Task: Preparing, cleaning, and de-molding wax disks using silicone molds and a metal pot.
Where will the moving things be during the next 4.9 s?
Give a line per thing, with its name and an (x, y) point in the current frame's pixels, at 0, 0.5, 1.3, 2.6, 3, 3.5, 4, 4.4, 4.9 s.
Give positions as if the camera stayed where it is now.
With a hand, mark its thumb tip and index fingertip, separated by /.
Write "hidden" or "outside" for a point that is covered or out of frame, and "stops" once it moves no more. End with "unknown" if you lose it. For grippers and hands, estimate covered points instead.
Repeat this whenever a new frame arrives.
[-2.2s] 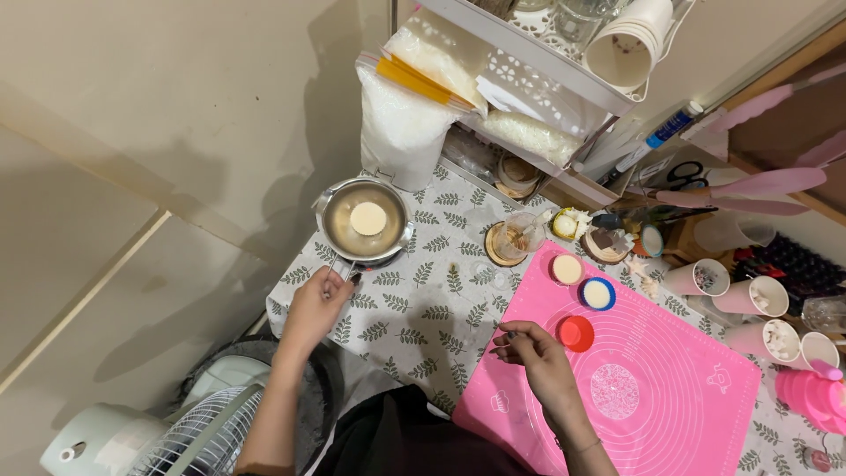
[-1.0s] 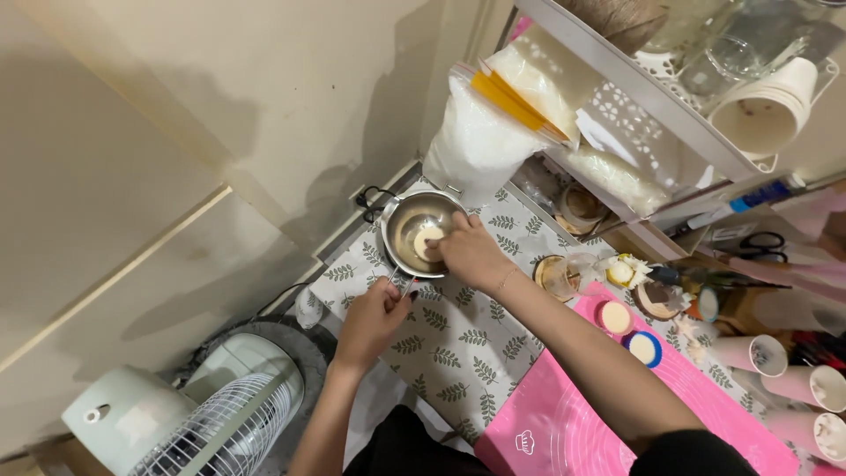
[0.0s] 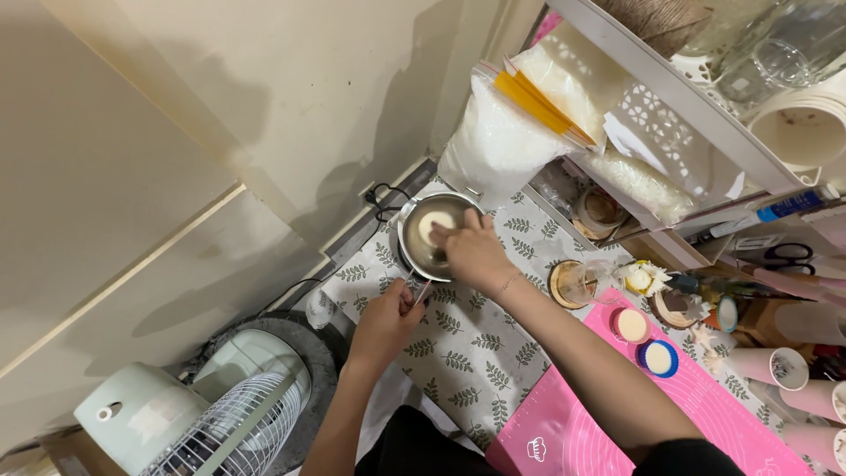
cream wax disk: (435, 227) (450, 235) (454, 244) (449, 229) (439, 230) (451, 231) (454, 241) (436, 241) (436, 242)
right hand: (458, 252)/(437, 239) (466, 259)/(451, 254) (459, 266)/(452, 268) (459, 257)/(452, 248) (456, 258)/(440, 243) (458, 259)/(455, 251) (469, 261)/(455, 250) (478, 257)/(448, 245) (457, 247)/(445, 238)

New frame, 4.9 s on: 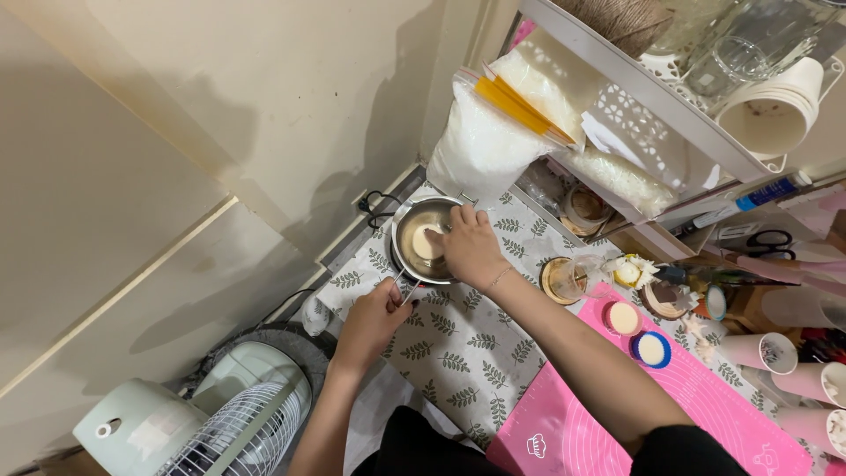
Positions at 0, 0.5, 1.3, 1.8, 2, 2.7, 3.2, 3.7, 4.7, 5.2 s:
cream wax disk: (427, 242) (439, 251) (441, 247) (440, 253) (423, 242) (432, 242) stops
red silicone mold: hidden hidden hidden hidden hidden hidden hidden (627, 383) (678, 426) (678, 426)
blue silicone mold: (650, 349) (650, 349) (650, 349) (650, 349) (650, 349) (650, 349) (650, 349) (650, 349) (696, 382) (723, 428)
cream wax disk: (650, 348) (650, 348) (650, 348) (650, 348) (650, 348) (650, 348) (650, 348) (650, 348) (697, 380) (724, 429)
left hand: (411, 305)/(394, 307) (409, 305)/(393, 305) (409, 305)/(393, 305) (408, 306)/(394, 306) (408, 306)/(394, 306) (408, 306)/(393, 307) (404, 308)/(387, 308) (396, 317)/(371, 276) (696, 412)/(692, 379) (738, 416)/(721, 391)
right hand: (447, 245)/(435, 238) (450, 255)/(459, 259) (455, 259)/(461, 260) (457, 262)/(461, 262) (440, 256)/(450, 256) (531, 249)/(520, 230) (587, 335)/(581, 315) (626, 395)/(630, 393) (724, 387)/(714, 387) (733, 420)/(733, 397)

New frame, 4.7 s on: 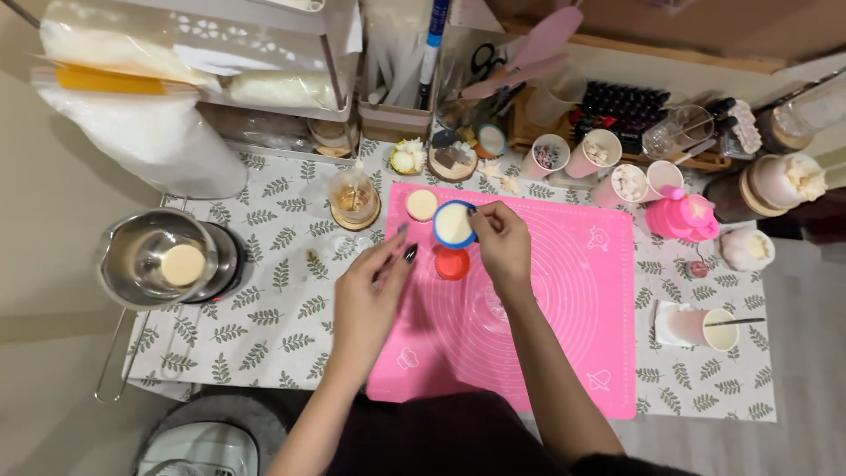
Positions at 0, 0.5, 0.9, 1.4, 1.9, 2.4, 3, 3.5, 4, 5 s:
blue silicone mold: (455, 225) (457, 253) (458, 261) (482, 254) (496, 261) (477, 254) (457, 259) (403, 255) (418, 263) (430, 268)
cream wax disk: (453, 223) (457, 255) (459, 262) (485, 255) (505, 262) (496, 259) (487, 258) (509, 259) (513, 255) (519, 260)
left hand: (409, 260)/(401, 234) (443, 240)/(436, 227) (447, 237)/(442, 235) (464, 230)/(469, 236) (478, 234)/(493, 251) (474, 249)/(470, 219) (452, 260)/(433, 221) (382, 262)/(380, 240) (412, 276)/(380, 233) (431, 271)/(432, 257)
right hand: (476, 215)/(473, 219) (462, 242)/(459, 223) (469, 246)/(459, 244) (500, 245)/(488, 239) (524, 247)/(500, 241) (520, 261)/(507, 248) (488, 273)/(474, 255) (542, 263)/(496, 252) (538, 256)/(498, 245) (533, 264)/(508, 239)

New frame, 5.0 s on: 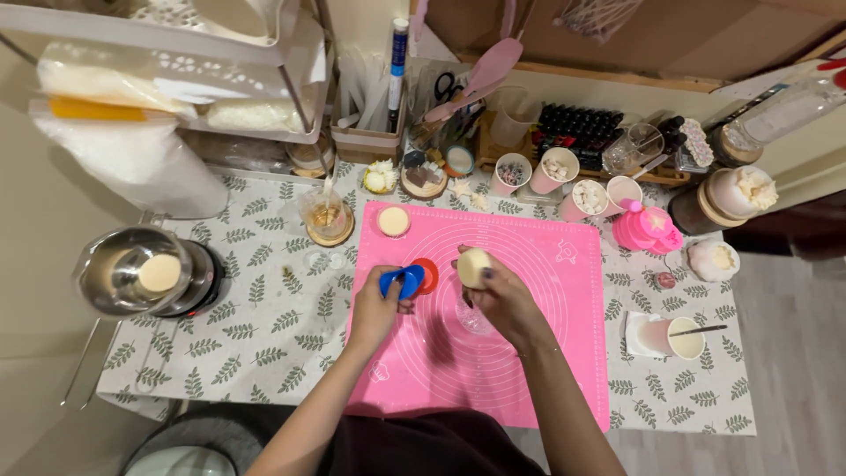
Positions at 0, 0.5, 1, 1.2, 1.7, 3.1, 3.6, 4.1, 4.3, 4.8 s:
blue silicone mold: (402, 282) (436, 272) (431, 271) (429, 270) stops
cream wax disk: (473, 268) (534, 236) (632, 291) (649, 296) (576, 267) (404, 313) (366, 290) (340, 284) (340, 284) hidden
light pink silicone mold: (393, 221) (393, 221) (393, 221) (393, 221) (393, 221) (393, 221) (393, 221) (396, 222) (382, 216) (347, 269)
cream wax disk: (393, 221) (393, 221) (393, 221) (393, 221) (393, 221) (393, 221) (393, 221) (396, 221) (382, 215) (347, 266)
clear plastic measuring cup: (513, 116) (513, 116) (539, 99) (541, 104) (512, 230) (400, 310) (367, 289) (344, 282) (344, 282) hidden
left hand: (397, 283)/(399, 269) (459, 259)/(442, 221) (562, 120)/(536, 76) (558, 126)/(533, 85) (526, 255)/(496, 202) (417, 328)/(371, 287) (386, 310)/(351, 269) (336, 316)/(311, 266) (306, 285)/(290, 253) (325, 262)/(330, 250)
right hand: (485, 272)/(466, 250) (548, 244)/(526, 222) (647, 295)/(616, 275) (656, 303)/(631, 280) (573, 284)/(569, 249) (500, 310)/(493, 318) (410, 225)/(418, 219) (412, 212)/(417, 214) (396, 206)/(402, 211) (369, 262)/(374, 259)

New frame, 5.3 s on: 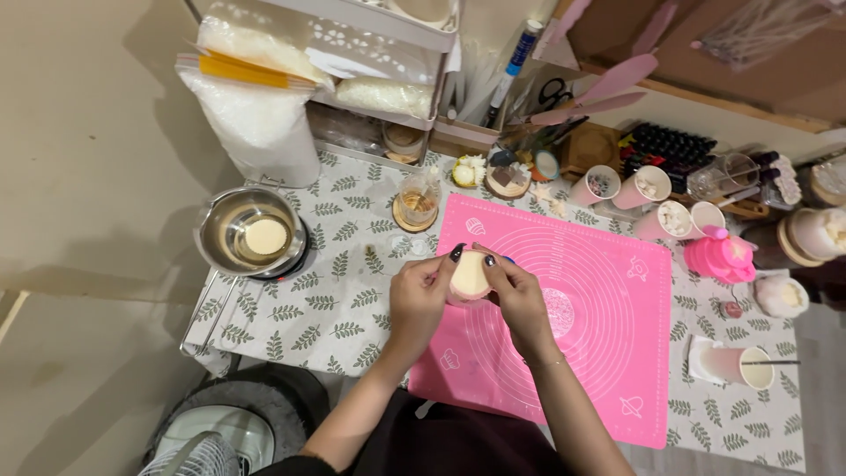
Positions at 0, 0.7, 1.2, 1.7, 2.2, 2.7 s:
light pink silicone mold: (468, 278) (471, 278) (457, 257) (453, 255) (432, 262) (446, 268)
cream wax disk: (469, 274) (473, 279) (469, 273) (475, 280) (490, 279) (497, 279)
left hand: (454, 255)/(458, 258) (448, 257)/(465, 265) (436, 253)/(453, 255) (432, 253)/(447, 254) (406, 255)/(428, 250) (440, 265)/(434, 249)
right hand: (490, 260)/(473, 251) (502, 264)/(478, 260) (496, 274)/(478, 263) (497, 277)/(476, 272) (514, 274)/(484, 272) (524, 271)/(487, 269)

